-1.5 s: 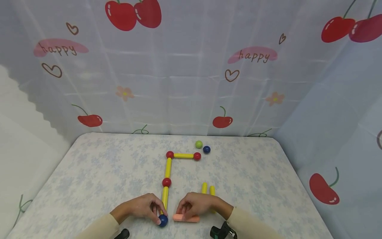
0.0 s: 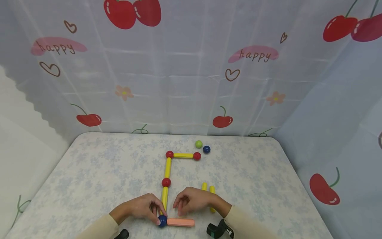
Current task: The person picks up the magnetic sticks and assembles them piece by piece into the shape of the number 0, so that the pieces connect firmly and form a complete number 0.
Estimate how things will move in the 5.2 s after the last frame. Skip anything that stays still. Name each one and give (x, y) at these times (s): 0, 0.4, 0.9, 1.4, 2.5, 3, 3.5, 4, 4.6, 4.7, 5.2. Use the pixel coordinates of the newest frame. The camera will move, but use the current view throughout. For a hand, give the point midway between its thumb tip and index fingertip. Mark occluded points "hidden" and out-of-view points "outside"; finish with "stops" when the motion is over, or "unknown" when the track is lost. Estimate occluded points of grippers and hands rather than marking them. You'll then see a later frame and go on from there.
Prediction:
blue magnetic ball: (207, 149) (207, 149) (207, 149) (206, 150) (211, 159) (207, 178) (203, 200) (201, 216) (199, 220) stops
right hand: (178, 211) (190, 187) (207, 158) (207, 149) (210, 159) (206, 179) (202, 202) (201, 216) (201, 221) stops

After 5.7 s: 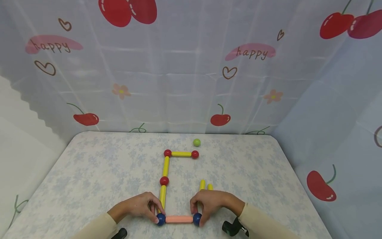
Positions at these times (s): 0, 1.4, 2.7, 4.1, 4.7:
yellow magnetic stick: (202, 193) (200, 192) (197, 181) (198, 196) (198, 199)
right hand: (198, 218) (202, 193) (195, 176) (197, 188) (196, 189)

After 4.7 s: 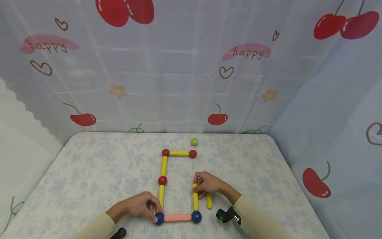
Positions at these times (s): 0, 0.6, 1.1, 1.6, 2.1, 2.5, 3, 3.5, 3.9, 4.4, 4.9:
green magnetic ball: (195, 142) (195, 142) (195, 142) (194, 142) (194, 142) (198, 141) (200, 154) (198, 170) (197, 175) (196, 179) (195, 180)
right hand: (195, 188) (197, 173) (200, 153) (195, 141) (194, 143) (198, 141) (200, 154) (198, 168) (196, 175) (195, 180) (194, 180)

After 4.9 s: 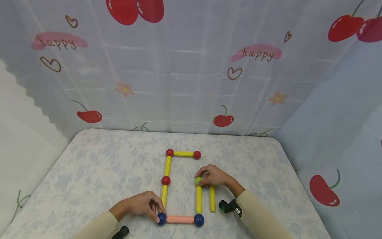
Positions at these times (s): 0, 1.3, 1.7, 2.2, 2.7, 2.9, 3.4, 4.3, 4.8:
yellow magnetic stick: (213, 199) (212, 198) (214, 197) (213, 179) (201, 169) (198, 168) stops
right hand: (198, 181) (211, 188) (211, 189) (210, 171) (200, 162) (198, 162) (199, 160) (198, 163) (197, 164)

